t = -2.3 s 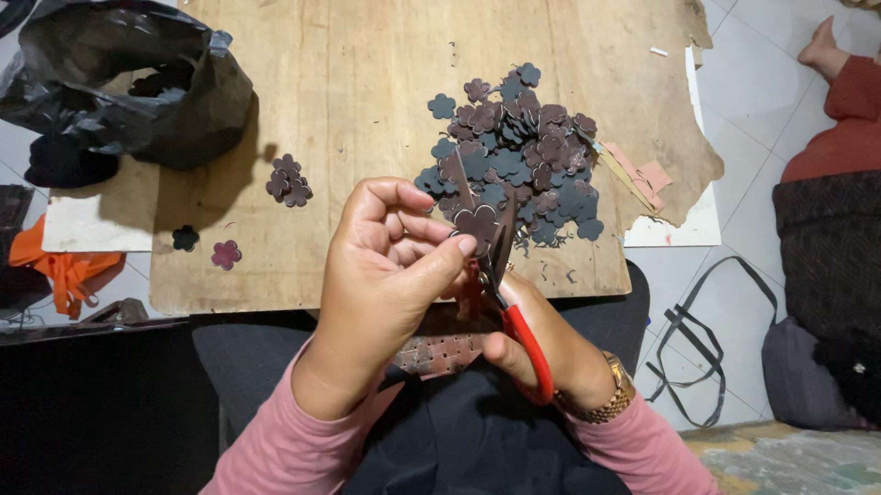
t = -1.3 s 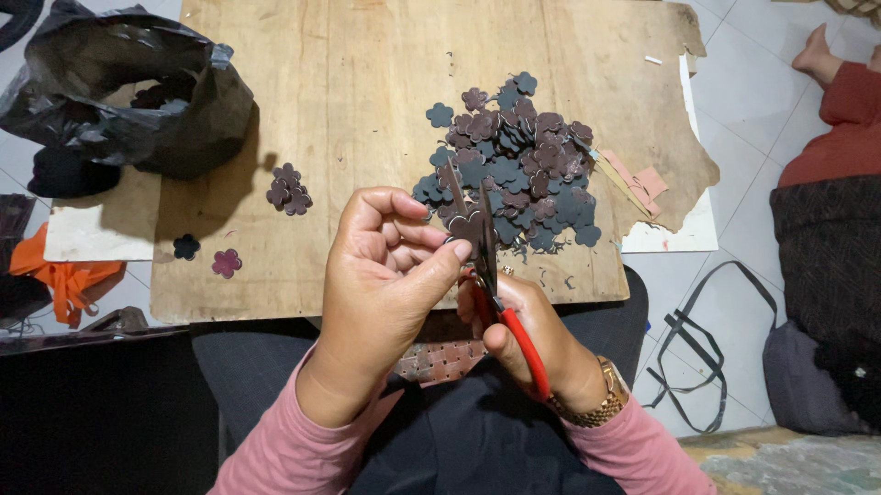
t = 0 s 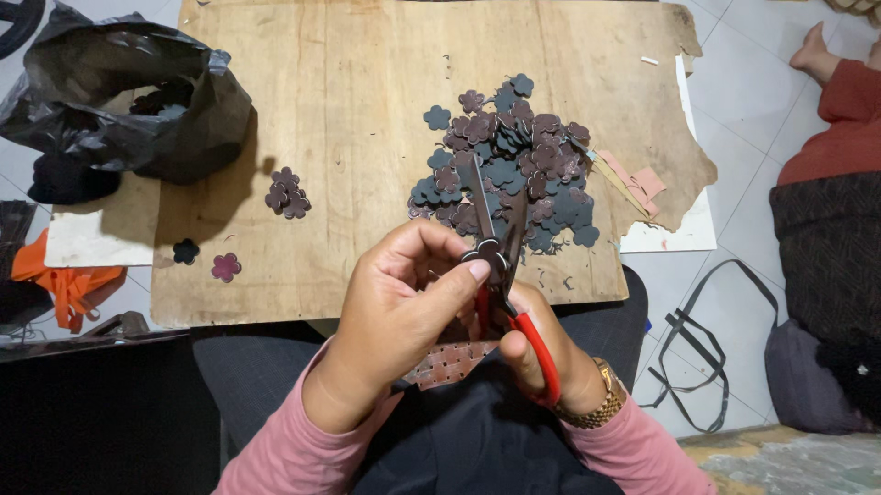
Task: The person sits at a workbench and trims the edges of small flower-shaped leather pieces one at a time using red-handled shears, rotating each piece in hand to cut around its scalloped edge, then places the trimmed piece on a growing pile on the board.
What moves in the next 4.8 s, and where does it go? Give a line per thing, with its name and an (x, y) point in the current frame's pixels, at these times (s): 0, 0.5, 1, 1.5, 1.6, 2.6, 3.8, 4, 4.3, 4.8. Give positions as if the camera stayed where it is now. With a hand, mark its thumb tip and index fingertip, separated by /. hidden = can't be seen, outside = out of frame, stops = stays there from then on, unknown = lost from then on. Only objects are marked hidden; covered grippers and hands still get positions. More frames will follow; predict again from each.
red-handled shears: (501, 285) (501, 281) (520, 271) (555, 260) (560, 258) (480, 284) (477, 278) (485, 279) (488, 279) (476, 289)
brown leather flower piece: (485, 258) (484, 255) (469, 254) (488, 269) (492, 266) (458, 236) (458, 234) (467, 230) (466, 222) (453, 246)
left hand: (477, 269)/(467, 259) (475, 265)/(466, 257) (463, 258)/(468, 242) (486, 284)/(481, 232) (484, 282)/(478, 241) (452, 249)/(437, 213) (453, 247)/(426, 207) (461, 248)/(444, 223) (459, 243)/(464, 244) (442, 256)/(443, 258)
right hand: (519, 346)/(460, 307) (514, 338)/(472, 302) (506, 322)/(471, 287) (507, 281)/(481, 264) (508, 281)/(482, 266) (454, 350)/(443, 289) (481, 328)/(461, 312) (488, 323)/(468, 312) (494, 330)/(465, 314) (491, 348)/(459, 321)

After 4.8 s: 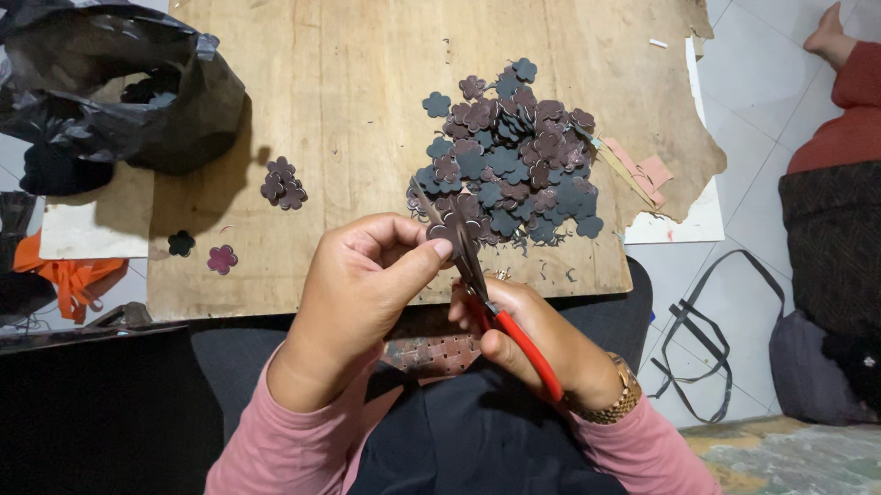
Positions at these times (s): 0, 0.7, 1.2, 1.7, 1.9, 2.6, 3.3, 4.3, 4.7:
red-handled shears: (475, 283) (474, 281) (473, 276) (544, 232) (529, 240) (552, 192) (456, 267) (474, 264) (470, 259)
brown leather flower piece: (450, 238) (451, 235) (454, 230) (481, 240) (471, 243) (436, 211) (417, 226) (453, 221) (447, 219)
left hand: (440, 248)/(440, 251) (444, 247)/(443, 249) (444, 240)/(438, 236) (465, 250)/(462, 243) (470, 254)/(469, 242) (433, 224)/(439, 211) (421, 232)/(420, 220) (447, 228)/(445, 212) (442, 225)/(439, 209)
right hand: (489, 344)/(457, 315) (489, 338)/(469, 322) (492, 335)/(460, 311) (489, 258)/(477, 248) (481, 258)/(478, 241) (486, 230)/(483, 228) (431, 329)/(426, 269) (448, 309)/(440, 264) (459, 304)/(449, 287)

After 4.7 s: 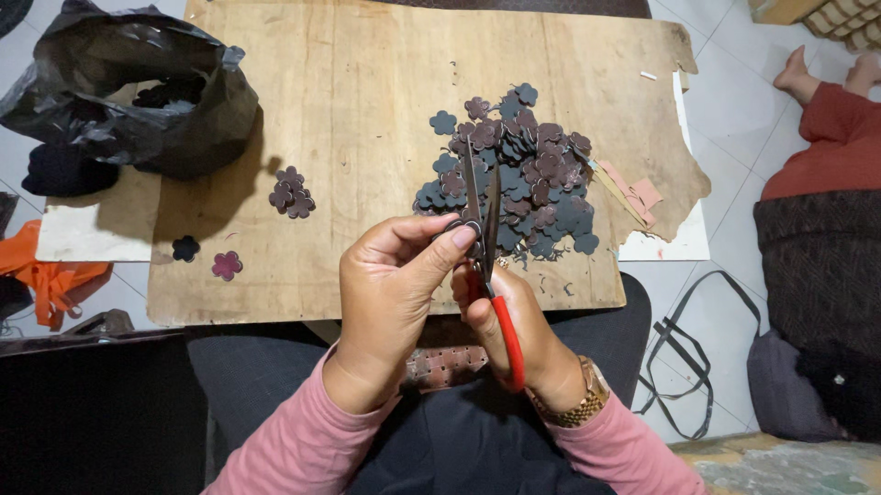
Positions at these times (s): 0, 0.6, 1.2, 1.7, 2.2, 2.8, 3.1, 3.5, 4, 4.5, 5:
red-handled shears: (485, 269) (483, 271) (479, 277) (478, 278) (478, 278) (477, 278) (475, 278) (475, 279) (479, 282) (477, 284) (474, 289)
brown leather flower piece: (464, 231) (451, 238) (441, 240) (443, 242) (439, 239) (436, 231) (433, 227) (440, 217) (449, 229) (447, 234) (445, 237)
left hand: (460, 236)/(457, 221) (452, 241)/(450, 224) (446, 245)/(435, 202) (448, 247)/(434, 204) (441, 241)/(429, 219) (439, 247)/(423, 206) (437, 238)/(419, 199) (433, 232)/(404, 181) (445, 247)/(411, 183) (443, 253)/(410, 188) (440, 254)/(405, 186)
right hand: (478, 311)/(460, 296) (482, 316)/(474, 311) (481, 328)/(460, 305) (484, 323)/(463, 310) (483, 322)/(473, 319) (479, 323)/(473, 322) (477, 323)/(472, 323) (480, 324)/(467, 320) (487, 334)/(454, 299) (487, 335)/(459, 312) (483, 334)/(475, 329)

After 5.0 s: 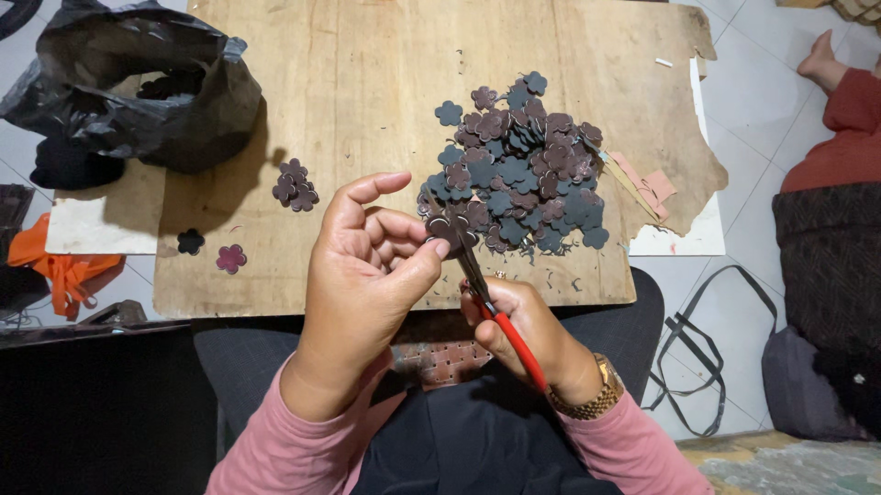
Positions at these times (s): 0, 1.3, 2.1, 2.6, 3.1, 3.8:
brown leather flower piece: (447, 232) (468, 230) (456, 222) (450, 247) stops
left hand: (441, 250)/(406, 179) (460, 247)/(462, 256) (446, 243)/(450, 245) (442, 256)/(441, 261) stops
right hand: (485, 332)/(479, 325) (499, 334)/(464, 313) (500, 342)/(458, 310) (497, 351)/(468, 325) (502, 358)/(472, 328) (503, 357)/(480, 331)

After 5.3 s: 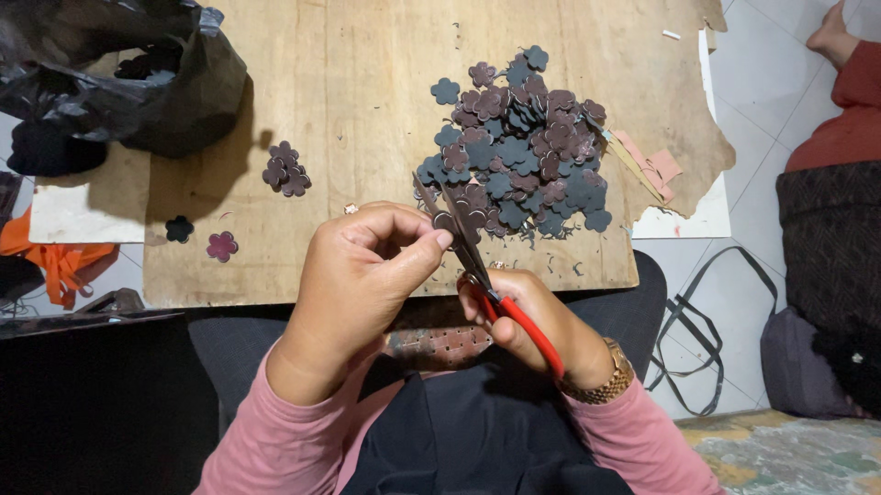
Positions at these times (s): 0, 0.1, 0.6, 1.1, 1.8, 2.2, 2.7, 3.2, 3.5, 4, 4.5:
red-handled shears: (479, 272) (477, 272) (538, 239) (526, 227) (530, 236) (491, 259) (478, 264) (476, 261) stops
brown leather flower piece: (453, 228) (452, 226) (462, 211) (462, 223) (443, 209) (447, 218) (445, 220) (443, 221) (440, 223) (432, 225) (424, 218)
left hand: (442, 239)/(440, 244) (442, 239)/(439, 242) (451, 230)/(453, 231) (453, 225)/(457, 230) (443, 220)/(443, 203) (447, 223)/(444, 214) (451, 224)/(443, 218) (449, 224)/(440, 217) (447, 225)/(440, 217) (441, 227)/(435, 208) (433, 225)/(415, 174)
right hand: (502, 332)/(474, 315) (496, 329)/(471, 314) (493, 265)/(478, 252) (477, 245)/(467, 228) (481, 254)/(483, 255) (469, 308)/(454, 270) (471, 313)/(447, 283) (470, 305)/(458, 293) (471, 303)/(463, 299) stops

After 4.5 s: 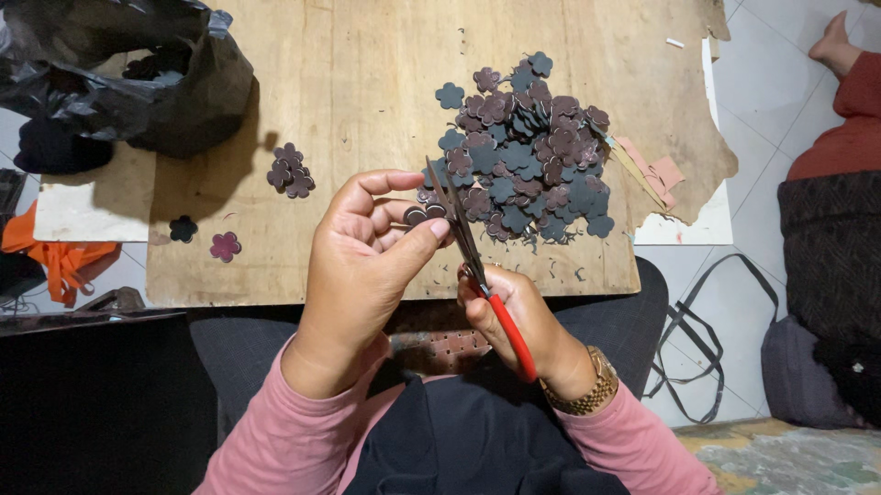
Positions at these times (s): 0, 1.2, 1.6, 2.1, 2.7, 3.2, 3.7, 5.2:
left hand: (438, 228)/(420, 177) (444, 229)/(444, 206) (444, 230)/(441, 209) (449, 231)/(434, 202) (449, 229)/(430, 196) (450, 226)/(429, 193) (439, 222)/(415, 176) (434, 230)/(394, 158)
right hand: (473, 310)/(466, 305) (490, 319)/(456, 290) (483, 319)/(450, 287) (475, 313)/(456, 296) (474, 314)/(456, 303) (474, 307)/(464, 308) (472, 308)/(464, 310) (476, 316)/(466, 310)

